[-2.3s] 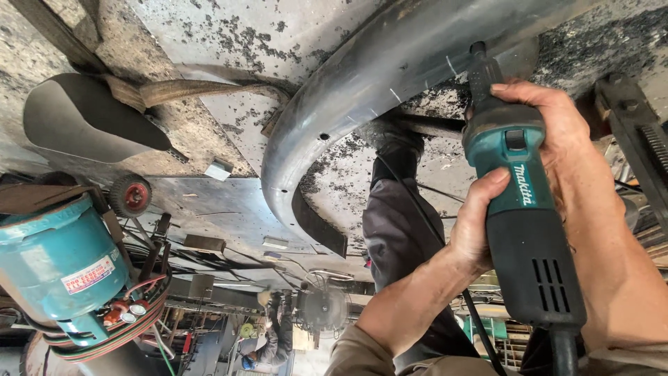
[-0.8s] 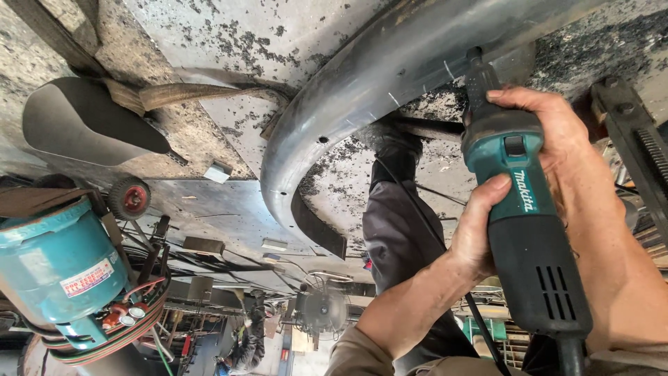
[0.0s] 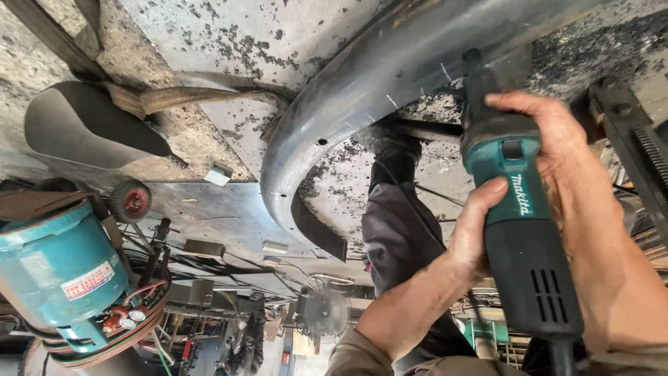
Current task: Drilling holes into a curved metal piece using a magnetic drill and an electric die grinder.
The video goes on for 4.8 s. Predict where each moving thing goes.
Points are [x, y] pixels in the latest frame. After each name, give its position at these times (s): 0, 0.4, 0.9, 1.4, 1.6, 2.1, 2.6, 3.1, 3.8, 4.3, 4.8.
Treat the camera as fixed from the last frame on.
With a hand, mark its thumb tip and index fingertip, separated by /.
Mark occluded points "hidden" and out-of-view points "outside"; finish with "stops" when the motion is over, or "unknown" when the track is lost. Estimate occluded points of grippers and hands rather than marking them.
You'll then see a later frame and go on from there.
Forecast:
teal Makita die grinder: [516, 201] [511, 199] [514, 206] [513, 198] [514, 206] [495, 237] [525, 227] [516, 219] [490, 187] [495, 182] [490, 178]
left hand: [497, 183]/[530, 191] [496, 183]/[531, 180] [496, 194]/[527, 206] [495, 185]/[525, 197] [493, 188]/[529, 202] [484, 253]/[508, 267] [571, 246]/[528, 220] [564, 249]/[487, 208] [502, 136]/[513, 172] [503, 128]/[513, 160] [505, 119]/[514, 158]
right hand: [493, 97]/[483, 105] [492, 96]/[481, 104] [494, 101]/[488, 103] [488, 94]/[477, 98] [489, 100]/[482, 107] [491, 155]/[476, 151] [508, 114]/[483, 122] [501, 112]/[481, 113] [481, 79]/[459, 97] [492, 67]/[469, 88] [483, 66]/[467, 87]

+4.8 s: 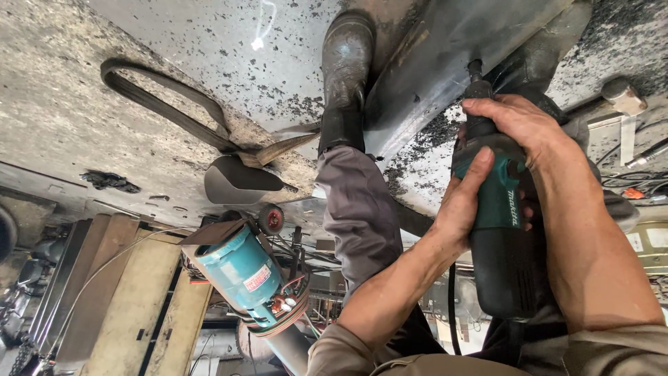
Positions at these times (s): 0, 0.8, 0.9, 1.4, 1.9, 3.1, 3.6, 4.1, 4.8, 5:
teal Makita die grinder: [495, 194] [498, 189] [498, 189] [498, 188] [497, 188] [493, 185] [494, 184] [505, 210] [559, 219] [644, 191]
left hand: [482, 151]/[514, 173] [484, 145]/[514, 167] [485, 144]/[514, 166] [488, 142]/[513, 160] [489, 140]/[512, 156] [490, 138]/[507, 149] [495, 134]/[505, 143] [508, 167]/[521, 172] [573, 173]/[587, 172] [654, 130]/[609, 107]
right hand: [466, 103]/[474, 109] [467, 97]/[473, 107] [466, 97]/[470, 106] [468, 95]/[473, 104] [467, 96]/[470, 107] [469, 90]/[469, 103] [473, 90]/[482, 100] [485, 111]/[497, 112] [549, 82]/[567, 75] [613, 49]/[618, 69]

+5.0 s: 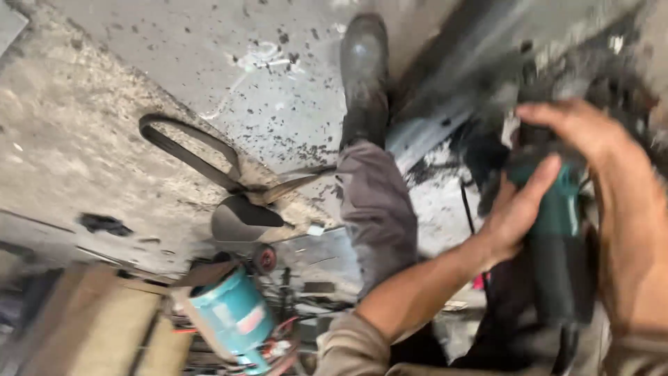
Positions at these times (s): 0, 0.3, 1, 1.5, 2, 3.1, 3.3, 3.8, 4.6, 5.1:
teal Makita die grinder: [550, 198] [551, 175] [584, 167] [583, 161] [581, 159] [585, 160] [585, 161] [583, 158] [582, 157] [578, 160]
left hand: [544, 159]/[524, 147] [558, 140]/[541, 137] [575, 116]/[549, 130] [572, 111]/[549, 119] [569, 107]/[542, 127] [574, 108]/[553, 116] [572, 108]/[558, 117] [573, 105]/[547, 122] [575, 101]/[550, 115] [577, 95]/[547, 113]
right hand: [523, 115]/[530, 126] [523, 97]/[544, 97] [530, 92]/[547, 82] [529, 85]/[531, 93] [529, 83]/[524, 87] [531, 85]/[530, 82] [531, 86]/[531, 83] [530, 84]/[529, 85] [532, 84]/[522, 86] [547, 95]/[525, 90]

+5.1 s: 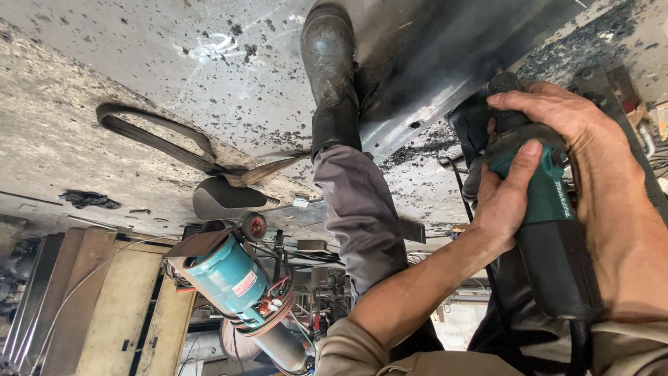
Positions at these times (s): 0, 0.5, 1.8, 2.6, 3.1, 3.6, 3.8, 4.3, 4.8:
teal Makita die grinder: [541, 190] [541, 186] [539, 187] [548, 211] [539, 209] [487, 210] [441, 193] [388, 178] [393, 219]
left hand: [531, 147]/[512, 143] [533, 140]/[509, 139] [536, 138]/[508, 138] [551, 170]/[521, 152] [543, 171]/[518, 161] [502, 195]/[495, 188] [462, 188]/[448, 158] [369, 153]/[406, 173] [406, 227]/[404, 216]
right hand: [523, 109]/[503, 98] [522, 103]/[512, 89] [517, 103]/[501, 94] [507, 119]/[534, 107] [508, 125]/[523, 114] [513, 107]/[494, 109] [496, 162]/[485, 147] [499, 252]/[498, 234] [372, 263]/[387, 232]

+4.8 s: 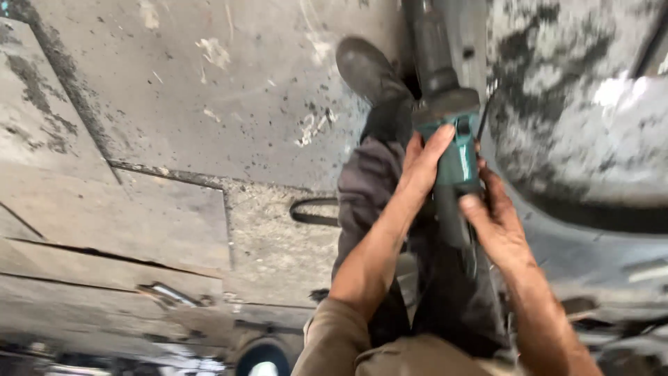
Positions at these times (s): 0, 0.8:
teal Makita die grinder: [451, 136] [453, 205]
left hand: [448, 127]/[463, 127] [456, 200]/[445, 200]
right hand: [464, 197]/[480, 164] [431, 264]/[461, 231]

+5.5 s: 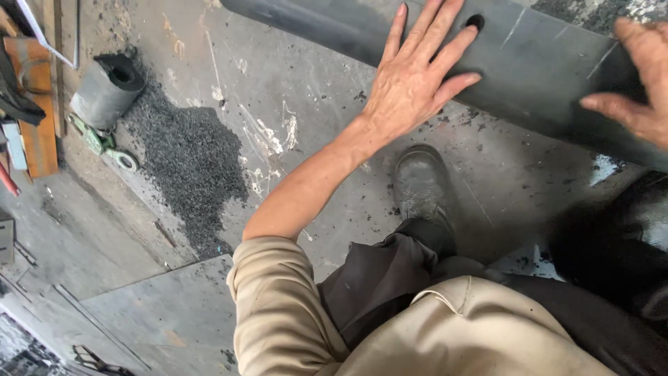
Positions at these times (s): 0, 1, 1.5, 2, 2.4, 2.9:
long curved gray piece with holes: [532, 68] [530, 58] [540, 63] [547, 67] outside outside
left hand: [473, 82]/[475, 26] [437, 42]/outside [399, 8]/outside outside [208, 2]/[221, 33] outside

